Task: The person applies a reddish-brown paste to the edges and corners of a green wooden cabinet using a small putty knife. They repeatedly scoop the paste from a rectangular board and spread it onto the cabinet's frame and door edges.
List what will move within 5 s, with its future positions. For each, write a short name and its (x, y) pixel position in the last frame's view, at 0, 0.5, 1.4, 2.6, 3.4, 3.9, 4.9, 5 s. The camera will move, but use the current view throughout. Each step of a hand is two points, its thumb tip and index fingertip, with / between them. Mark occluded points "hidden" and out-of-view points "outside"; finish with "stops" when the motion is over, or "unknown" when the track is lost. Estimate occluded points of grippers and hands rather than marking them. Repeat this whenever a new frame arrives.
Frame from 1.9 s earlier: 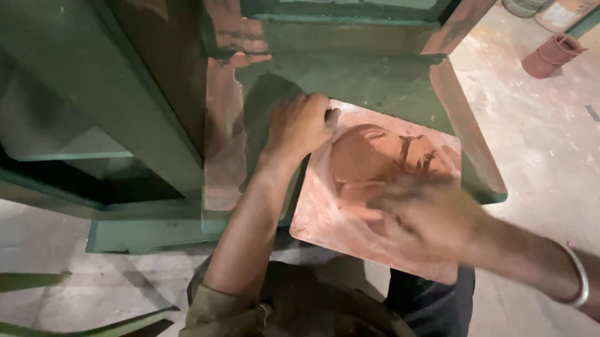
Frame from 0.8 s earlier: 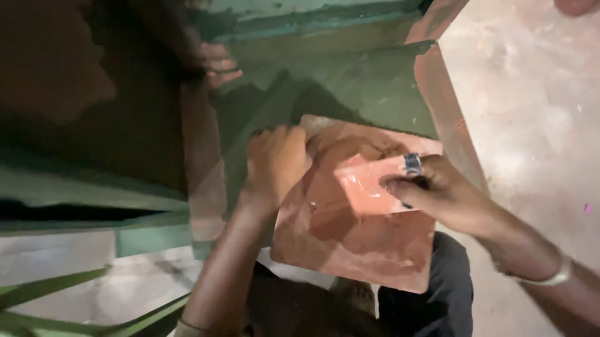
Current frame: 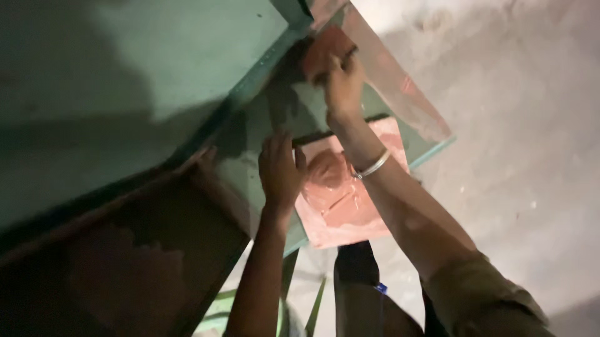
paste-covered flat putty knife: (328, 52) (333, 45) (324, 52) (245, 114) (251, 145) (243, 147) (228, 154) (215, 165)
left hand: (297, 150)/(289, 134) (300, 136)/(295, 108) (292, 138)/(291, 117) (244, 176)/(242, 168) (236, 198)/(240, 188) (224, 241)/(223, 202) (231, 240)/(244, 220) (238, 242)/(251, 226)
right hand: (330, 58)/(327, 52) (337, 54)/(331, 48) (334, 58)/(327, 58) (244, 122)/(251, 107) (256, 154)/(251, 151) (245, 155)/(243, 155) (233, 162)/(231, 157) (222, 176)/(218, 169)

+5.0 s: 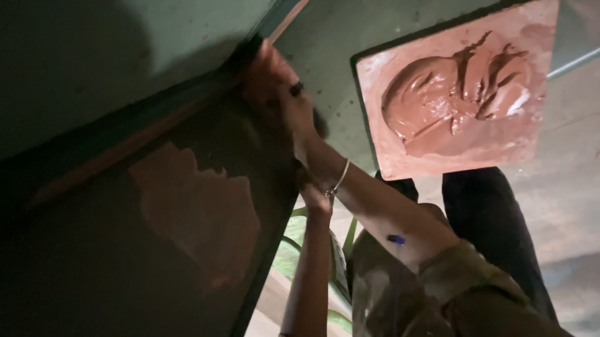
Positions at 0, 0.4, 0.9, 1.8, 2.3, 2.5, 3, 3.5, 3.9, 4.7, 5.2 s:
paste-covered flat putty knife: (269, 74) (432, 113) (480, 157) (441, 151) (455, 147) (448, 156) (451, 224) (484, 254) (479, 233) (372, 211) (388, 208)
rectangular board with reddish paste: (456, 94) (451, 102) (446, 94) (446, 99) (439, 102) stops
left hand: (299, 168)/(309, 151) (382, 178)/(386, 178) (383, 167)/(384, 167) (400, 180)/(399, 169) (400, 206)/(405, 195) (451, 214)/(463, 196) (447, 237)/(434, 227) (453, 258)/(446, 224) (443, 238)/(443, 202) (366, 226)/(355, 211) (374, 221)/(365, 203)
right hand: (278, 88)/(272, 80) (438, 123)/(430, 106) (501, 162)/(467, 150) (460, 174)/(440, 158) (467, 152)/(481, 160) (488, 154)/(481, 152) (439, 222)/(432, 213) (478, 233)/(438, 264) (478, 298)/(412, 319) (381, 181)/(362, 180) (309, 135)/(297, 130)

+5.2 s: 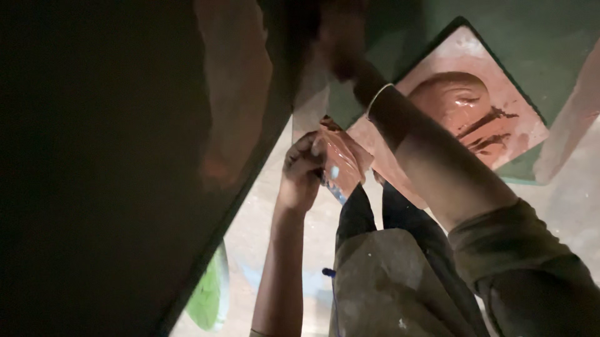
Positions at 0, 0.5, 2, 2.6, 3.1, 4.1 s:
paste-covered flat putty knife: (343, 161) (333, 171) (324, 196) (315, 202) (352, 230) (488, 254)
left hand: (317, 161)/(327, 140) (309, 168)/(320, 146) (305, 199)/(318, 176) (297, 203)/(311, 182) (335, 220)/(357, 204) (461, 245)/(478, 219)
right hand: (317, 29)/(313, 10) (314, 69)/(305, 51) (308, 119)/(299, 100) (316, 143)/(300, 123) (416, 247)/(375, 255) (564, 246)/(510, 253)

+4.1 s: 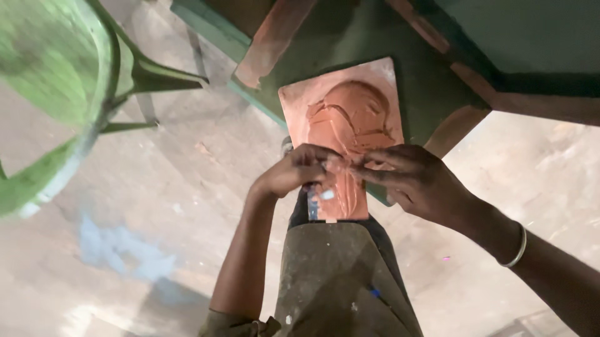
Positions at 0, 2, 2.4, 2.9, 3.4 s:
paste-covered flat putty knife: (339, 192) (350, 108) (362, 122) (377, 155) (405, 213)
left hand: (326, 177)/(345, 165) (327, 113)/(333, 91) (337, 128)/(346, 107) (352, 155)/(361, 139) (385, 204)/(403, 183)
right hand: (386, 185)/(355, 169) outside (389, 2)/outside (406, 64)/(401, 59) (471, 210)/(421, 211)

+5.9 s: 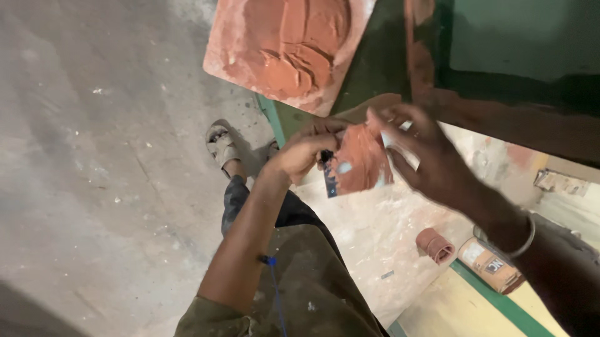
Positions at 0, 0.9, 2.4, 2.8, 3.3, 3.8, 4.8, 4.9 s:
paste-covered flat putty knife: (357, 161) (378, 169) (359, 153) (368, 195) (381, 295) outside hidden hidden
left hand: (336, 145)/(356, 131) (366, 152)/(385, 143) (340, 140)/(350, 137) (348, 179)/(361, 170) (361, 271)/(398, 244) unknown
right hand: (398, 148)/(378, 115) (423, 178)/(404, 157) (413, 131)/(418, 122) (413, 204)/(404, 175) outside/(444, 291) unknown

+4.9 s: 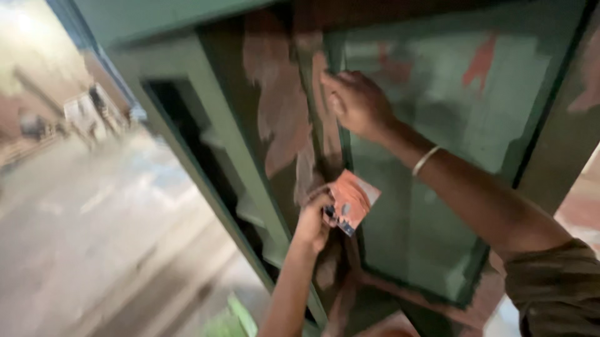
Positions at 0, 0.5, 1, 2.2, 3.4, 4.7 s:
paste-covered flat putty knife: (351, 202) (335, 170) (341, 178) (328, 195) (364, 254) (347, 304)
left hand: (331, 199)/(340, 189) (318, 162)/(322, 160) (322, 171)/(332, 161) (310, 185)/(321, 178) (347, 240)/(364, 231) (337, 298)/(345, 295)
right hand: (334, 99)/(323, 77) (300, 21)/(303, 8) (309, 85)/(312, 63) (307, 34)/(317, 30) (378, 259)/(354, 224) (363, 289)/(356, 286)

